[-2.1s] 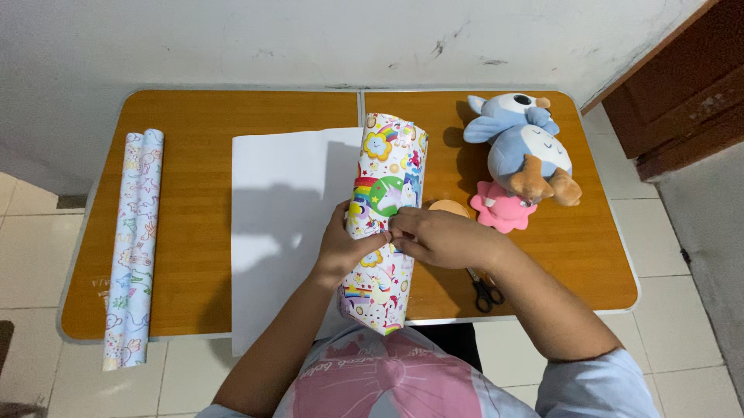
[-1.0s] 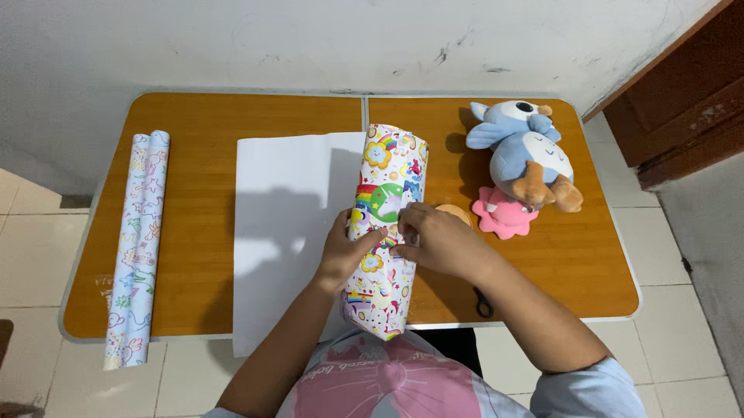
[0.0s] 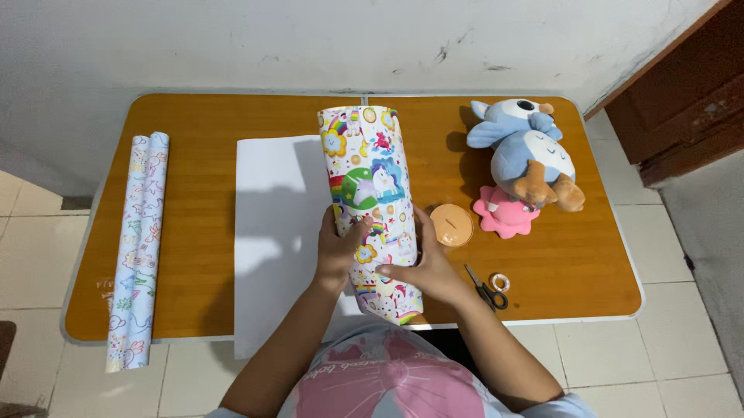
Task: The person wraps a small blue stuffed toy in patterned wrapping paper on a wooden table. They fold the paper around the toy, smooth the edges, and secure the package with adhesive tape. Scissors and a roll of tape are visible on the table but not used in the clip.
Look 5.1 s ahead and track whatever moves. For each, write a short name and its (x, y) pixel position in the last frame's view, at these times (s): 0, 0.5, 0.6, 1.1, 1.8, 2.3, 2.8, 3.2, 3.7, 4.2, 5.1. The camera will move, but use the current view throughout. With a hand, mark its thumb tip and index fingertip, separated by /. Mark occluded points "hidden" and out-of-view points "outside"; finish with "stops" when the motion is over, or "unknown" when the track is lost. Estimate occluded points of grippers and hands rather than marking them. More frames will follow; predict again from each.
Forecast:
unicorn-patterned paper package with blue plush toy: (372, 211) (361, 210) (359, 211) (369, 223) (380, 228) (355, 240) (386, 236) (387, 237) (383, 237) (376, 232) (380, 241)
left hand: (372, 221)/(356, 205) (366, 224)/(352, 203) (365, 224)/(352, 200) (376, 233)/(360, 206) (387, 221)/(375, 206) (358, 222)/(344, 215) (393, 229)/(380, 212) (394, 229)/(380, 213) (391, 234)/(370, 205) (382, 247)/(381, 227) (384, 250)/(380, 228)
right hand: (386, 271)/(413, 209) (376, 280)/(405, 204) (376, 283)/(405, 206) (373, 261)/(403, 196) (461, 264)/(467, 254) (457, 255)/(458, 247) (470, 254)/(465, 253) (466, 250)/(467, 247) (403, 246)/(439, 207) (399, 246)/(440, 203) (401, 252)/(454, 202)

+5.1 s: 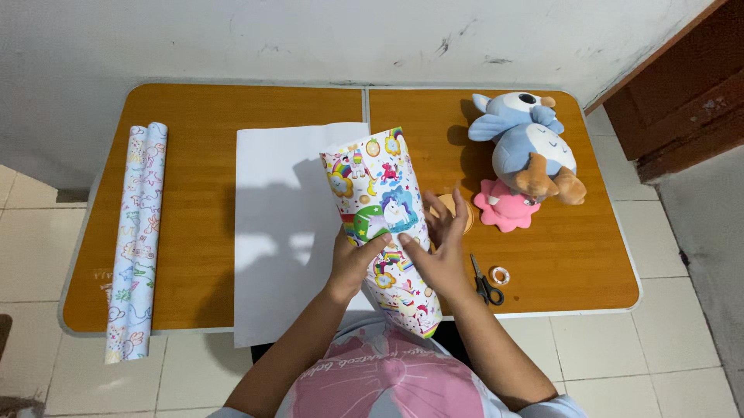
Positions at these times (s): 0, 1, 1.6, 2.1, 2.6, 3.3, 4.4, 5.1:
unicorn-patterned paper package with blue plush toy: (382, 229) (382, 229) (365, 219) (364, 218) (362, 217) (357, 218) (376, 225) (369, 211)
left hand: (387, 238)/(383, 215) (388, 237)/(373, 215) (381, 242)/(371, 229) (381, 246)/(370, 231) (382, 249)/(369, 233) (384, 251)/(378, 240) (385, 245)/(377, 226) (361, 205)/(361, 194)
right hand: (404, 240)/(456, 189) (444, 235)/(442, 230) (402, 250)/(395, 252) (399, 246)/(395, 256) (397, 245)/(394, 256) (396, 248)/(400, 263) (403, 235)/(424, 237) (398, 273)/(407, 199)

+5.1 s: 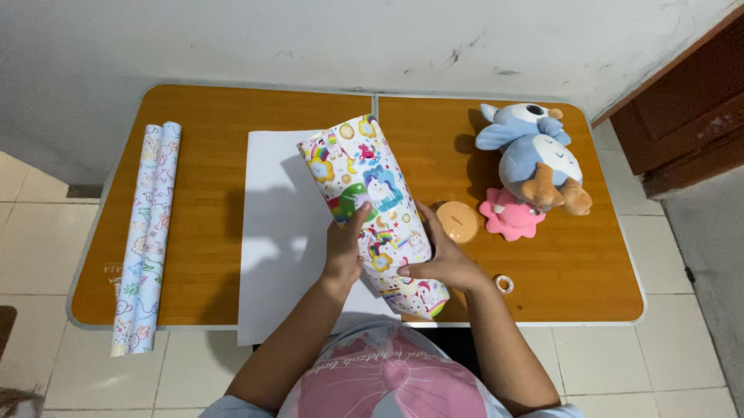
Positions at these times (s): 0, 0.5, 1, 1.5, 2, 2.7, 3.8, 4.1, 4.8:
unicorn-patterned paper package with blue plush toy: (375, 215) (395, 196) (392, 202) (379, 199) (374, 194) (376, 194) (382, 192) (364, 186) (340, 199)
round orange-lidded container: (457, 222) (457, 222) (457, 222) (457, 222) (454, 225) (438, 234) (446, 228) stops
left hand: (367, 209)/(367, 198) (407, 258)/(399, 224) (394, 245)/(394, 230) (393, 248)/(386, 229) (389, 247)/(379, 222) (396, 250)/(381, 226) (406, 249)/(391, 226) (404, 243)/(382, 220) (395, 245)/(387, 228)
right hand: (402, 276)/(413, 204) (410, 234)/(420, 205) (404, 244)/(422, 208) (443, 260)/(461, 239) (402, 277)/(419, 245) (462, 257)/(451, 254) (478, 249)/(471, 244) (418, 259)/(466, 214) (421, 253)/(412, 251)

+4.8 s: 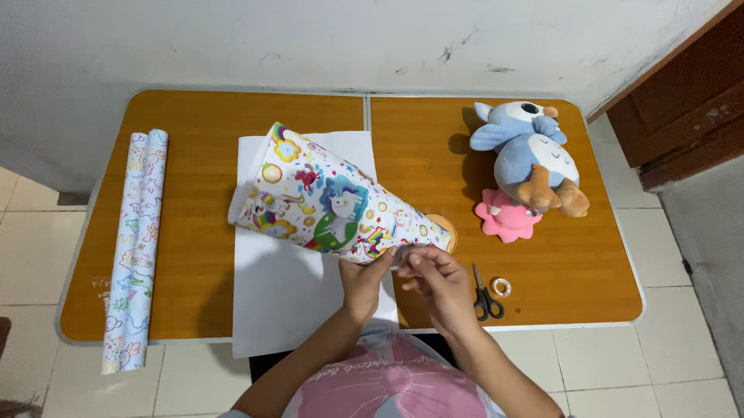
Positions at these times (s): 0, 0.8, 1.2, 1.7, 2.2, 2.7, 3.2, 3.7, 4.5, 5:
unicorn-patterned paper package with blue plush toy: (335, 207) (335, 229) (335, 232) (334, 233) (332, 236) (326, 244) (325, 257) (322, 241) (319, 204) (320, 195)
left hand: (392, 252)/(383, 234) (393, 260)/(383, 245) (394, 258)/(387, 248) (395, 259)/(386, 248) (394, 259)/(387, 248) (395, 259)/(390, 250) (395, 261)/(398, 249) (394, 258)/(387, 246) (360, 235)/(333, 216) (370, 239)/(336, 212)
right hand: (418, 259)/(409, 257) (407, 256)/(400, 254) (406, 253)/(401, 252) (405, 251)/(401, 252) (406, 250)/(400, 253) (404, 249)/(400, 252) (404, 248)/(402, 256) (405, 247)/(404, 262) (438, 241)/(419, 242) (410, 253)/(405, 246)

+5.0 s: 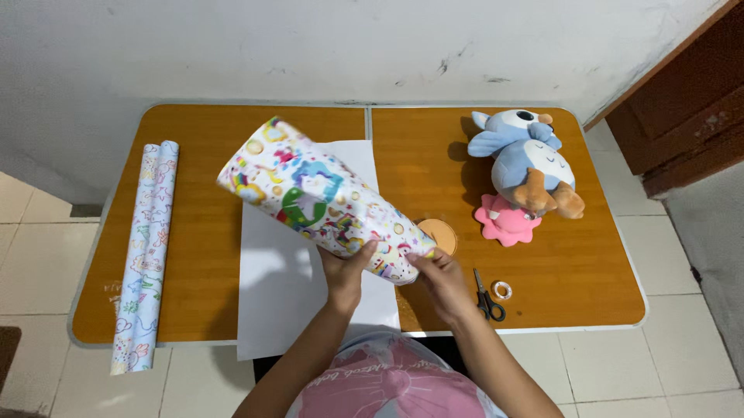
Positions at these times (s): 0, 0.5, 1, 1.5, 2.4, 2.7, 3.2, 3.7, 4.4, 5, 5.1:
unicorn-patterned paper package with blue plush toy: (325, 202) (380, 218) (371, 227) (368, 230) (364, 233) (358, 233) (366, 237) (378, 240) (386, 253) stops
left hand: (373, 243)/(341, 219) (397, 275)/(377, 231) (378, 245)/(367, 212) (366, 235)/(359, 215) (358, 233)/(349, 217) (352, 232)/(342, 214) (362, 235)/(353, 218) (374, 228)/(362, 213) (392, 213)/(389, 210) stops
right hand: (413, 258)/(408, 251) (410, 267)/(411, 201) (397, 284)/(406, 212) (393, 288)/(404, 217) (468, 249)/(452, 248) (476, 236)/(480, 231) (453, 231)/(449, 234) (450, 235)/(450, 232) (404, 249)/(407, 245) (404, 241)/(404, 237) (403, 241)/(403, 237)

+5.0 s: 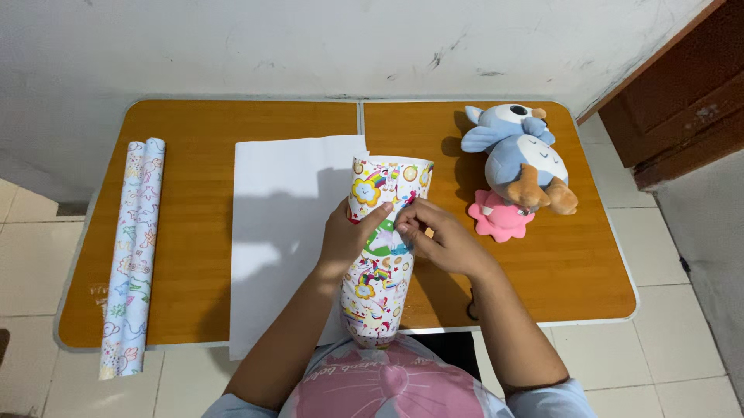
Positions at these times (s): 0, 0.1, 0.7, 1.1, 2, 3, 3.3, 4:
unicorn-patterned paper package with blue plush toy: (382, 247) (384, 248) (385, 249) (385, 249) (389, 250) (339, 237) (334, 245) (371, 256)
left hand: (387, 207)/(384, 198) (387, 207)/(384, 197) (388, 208)/(384, 200) (390, 211)/(385, 200) (395, 218)/(387, 202) (336, 291)/(328, 227) (341, 279)/(318, 211) (367, 301)/(338, 230)
right hand: (401, 231)/(401, 227) (400, 232)/(400, 228) (397, 238)/(401, 229) (397, 238)/(403, 225) (407, 215)/(434, 184) (386, 219)/(365, 228) (384, 210)/(359, 218) (359, 303)/(378, 237)

